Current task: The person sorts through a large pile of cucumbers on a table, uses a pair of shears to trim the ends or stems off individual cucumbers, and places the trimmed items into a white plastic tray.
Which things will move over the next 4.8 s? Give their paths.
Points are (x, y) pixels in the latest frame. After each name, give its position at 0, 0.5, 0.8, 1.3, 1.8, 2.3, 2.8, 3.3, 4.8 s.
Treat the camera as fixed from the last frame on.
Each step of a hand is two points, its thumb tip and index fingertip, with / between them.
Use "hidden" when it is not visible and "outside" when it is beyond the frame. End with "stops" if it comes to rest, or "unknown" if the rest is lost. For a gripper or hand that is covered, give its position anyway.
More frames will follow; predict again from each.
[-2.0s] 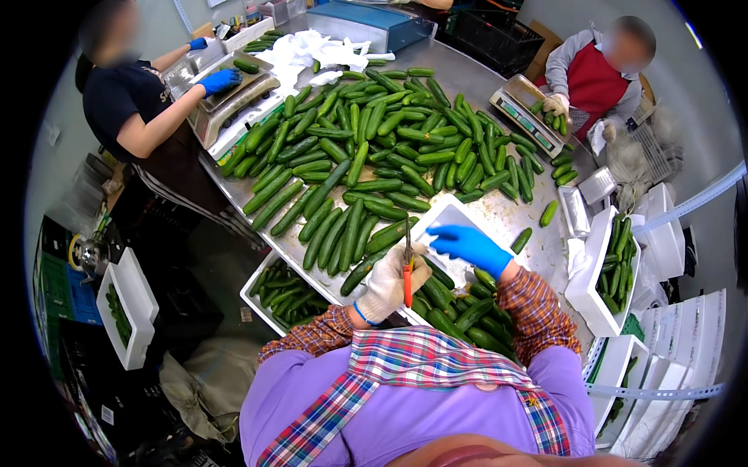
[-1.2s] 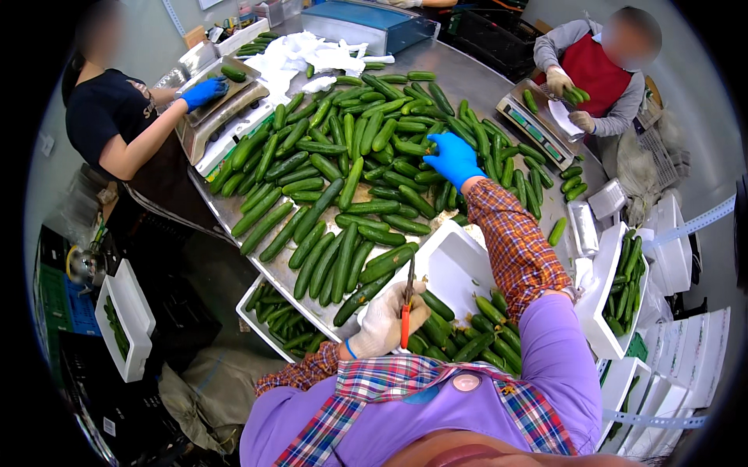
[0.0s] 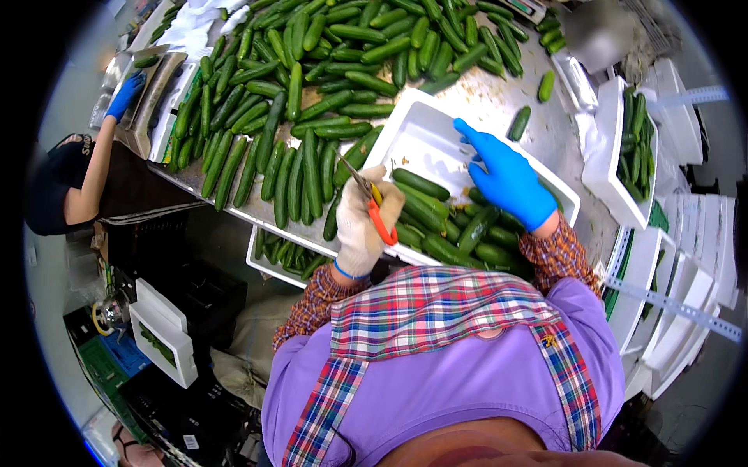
orange-handled shears: (372, 201) (362, 189) (369, 175) (362, 187) (370, 187) (370, 187) (405, 202) (413, 209) (409, 203)
bunch of three cucumbers: hidden (399, 188) (409, 186) (411, 187) (416, 192) (424, 191) (499, 182) (501, 189) (487, 210)
left hand: (394, 200)/(379, 174) (392, 186)/(372, 161) (395, 179)/(379, 156) (392, 190)/(374, 166) (397, 194)/(383, 167) (395, 193)/(381, 167) (415, 217)/(413, 180) (399, 223)/(411, 188) (411, 220)/(411, 185)
right hand: (466, 166)/(455, 134) (390, 218)/(398, 157) (424, 208)/(395, 192) (417, 211)/(405, 187) (425, 224)/(410, 205) (419, 224)/(416, 189) (477, 206)/(476, 164) (473, 217)/(480, 183) (478, 224)/(473, 202)

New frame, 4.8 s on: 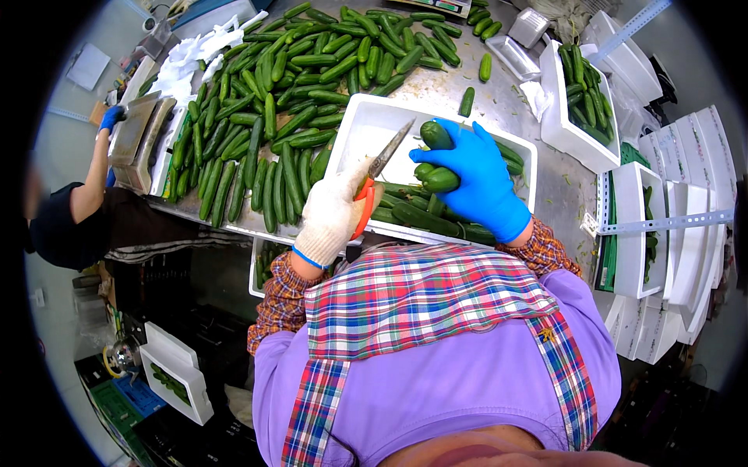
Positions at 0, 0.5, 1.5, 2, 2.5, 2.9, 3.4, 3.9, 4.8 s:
orange-handled shears: (372, 176) (370, 158) (386, 143) (412, 150) (395, 132) (392, 125) (366, 145) (364, 152) (358, 151)
bunch of three cucumbers: (436, 160) (467, 138) (454, 137) (467, 127) (450, 128) (464, 123) (465, 105) (428, 86) hidden
left hand: (376, 190)/(370, 162) (396, 179)/(382, 144) (415, 160)/(403, 129) (424, 162)/(411, 132) (418, 142)/(407, 114) (390, 136)/(387, 101) (384, 152)/(370, 136) (380, 158)/(366, 141) (373, 156)/(359, 136)
right hand: (433, 176)/(420, 154) (489, 113)/(454, 99) (479, 115)/(450, 105) (481, 110)/(471, 90) (475, 109)/(447, 100) (490, 109)/(461, 97) (481, 90)/(468, 86) (423, 100)/(431, 72) (359, 208)/(347, 199)

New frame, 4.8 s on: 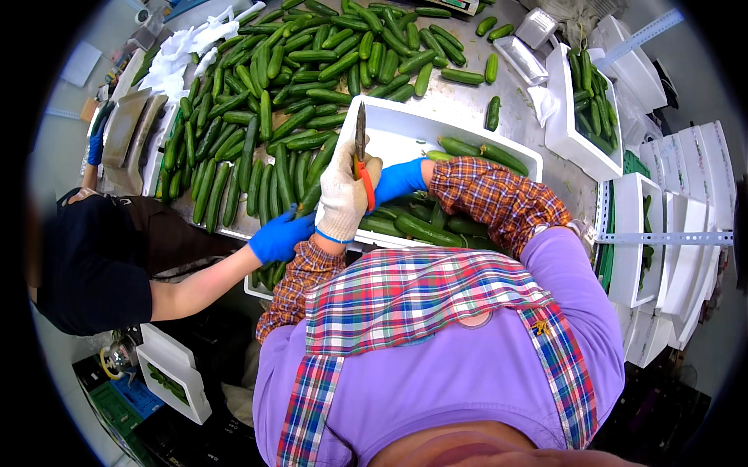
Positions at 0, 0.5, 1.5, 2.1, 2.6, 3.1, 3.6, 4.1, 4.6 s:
orange-handled shears: (360, 156) (358, 158) (322, 161) (355, 148) (347, 146) (411, 150) (405, 148) (418, 152) (382, 140)
bunch of three cucumbers: hidden hidden (392, 156) (390, 151) (431, 133) (450, 145) stops
left hand: (376, 162)/(361, 139) (374, 162)/(359, 141) (347, 151)/(325, 135) (373, 151)/(358, 134) (369, 155)/(352, 131) (417, 164)/(409, 133) (410, 161)/(403, 135) (424, 166)/(417, 136) (406, 162)/(399, 137)
right hand: (358, 213)/(346, 202) (358, 206)/(345, 194) (379, 169)/(377, 150) (380, 178)/(376, 142) (451, 110)/(417, 98) (473, 119)/(442, 108) (475, 121)/(444, 111) (469, 121)/(442, 115) (475, 121)/(441, 118)

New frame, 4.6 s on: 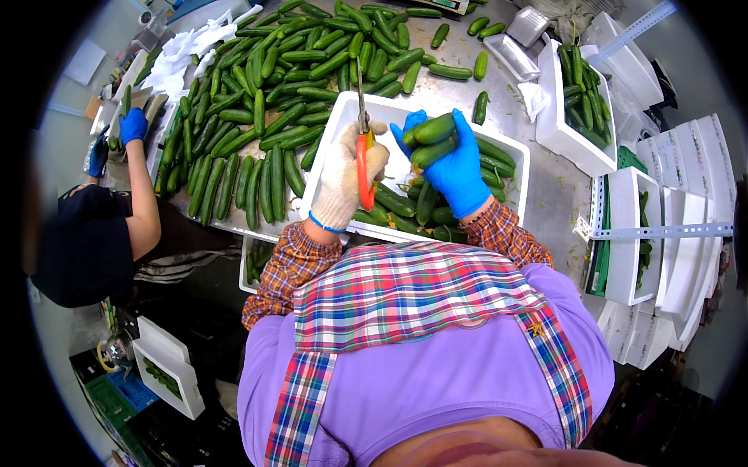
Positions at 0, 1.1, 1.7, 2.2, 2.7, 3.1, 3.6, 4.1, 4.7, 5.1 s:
orange-handled shears: (362, 132) (398, 168) (364, 150) (430, 159) (407, 138) (353, 128) (433, 174) (352, 134) (364, 152) (356, 152)
bunch of three cucumbers: (432, 139) (447, 140) (427, 142) (443, 125) (442, 128) (430, 132) (436, 126) (435, 134) (446, 133) (448, 120)
left hand: (386, 152)/(380, 129) (424, 179)/(417, 151) (386, 153)/(372, 130) (421, 166)/(430, 135) (416, 151)/(411, 122) (359, 138)/(354, 114) (421, 170)/(438, 144) (369, 140)/(359, 119) (377, 163)/(367, 135) (355, 170)/(356, 129)
right hand: (457, 112)/(424, 111) (480, 115)/(431, 101) (448, 118)/(430, 108) (428, 137)/(420, 115) (418, 139)/(423, 113) (426, 127)/(422, 104) (435, 120)/(424, 113) (460, 111)/(434, 105) (470, 108)/(437, 102) (422, 133)/(439, 97)

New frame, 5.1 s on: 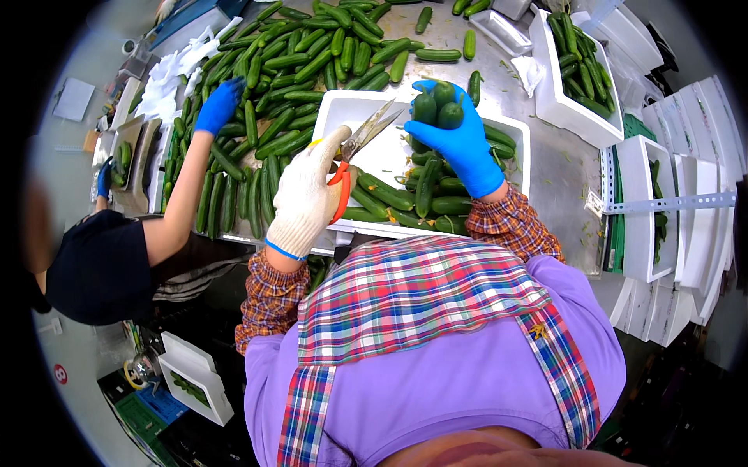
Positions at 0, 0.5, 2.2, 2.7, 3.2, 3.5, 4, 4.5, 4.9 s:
orange-handled shears: (346, 154) (349, 157) (325, 178) (313, 184) (316, 179) (332, 172) (326, 169) (320, 168) (320, 168)
bunch of three cucumbers: (436, 109) (426, 119) (396, 84) hidden hidden hidden hidden hidden hidden
pair of green cucumbers: hidden hidden (383, 192) (383, 192) (372, 175) (364, 163) (374, 143) (367, 179) (370, 177)
left hand: (347, 173)/(342, 131) (345, 177)/(342, 147) (341, 178)/(330, 159) (329, 177)/(321, 161) (337, 173)/(322, 156) (360, 173)/(337, 150) (344, 173)/(328, 148) stops
right hand: (409, 126)/(423, 86) (400, 141)/(412, 97) (400, 51)/(383, 55) (370, 48)/(351, 47) (374, 190)/(383, 172) (363, 182)/(377, 165) (374, 155)/(385, 147) (374, 192)/(372, 177) (377, 193)/(371, 180)

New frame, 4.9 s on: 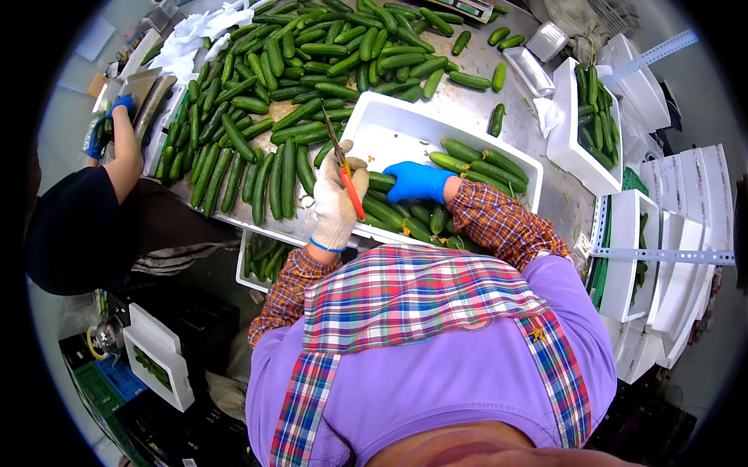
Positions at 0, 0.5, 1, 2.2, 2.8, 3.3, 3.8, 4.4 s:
orange-handled shears: (342, 165) (340, 170) (392, 157) (393, 148) (373, 138) (402, 167) (392, 165) (384, 167)
pair of green cucumbers: (386, 183) (400, 168) (451, 147) (458, 169) (456, 162) (446, 155) (467, 151) (456, 150)
left hand: (363, 172)/(349, 145) (367, 173)/(353, 153) (415, 175)/(400, 149) (422, 163)/(405, 129) (397, 155)/(388, 128) (422, 182)/(410, 149) (407, 177)/(402, 149) (378, 184)/(381, 149)
right hand: (388, 200)/(382, 186) (398, 175)/(387, 162) (452, 155)/(435, 118) (459, 167)/(433, 134) (465, 160)/(426, 121) (474, 132)/(429, 129) (446, 155)/(442, 114) (441, 164)/(438, 116)

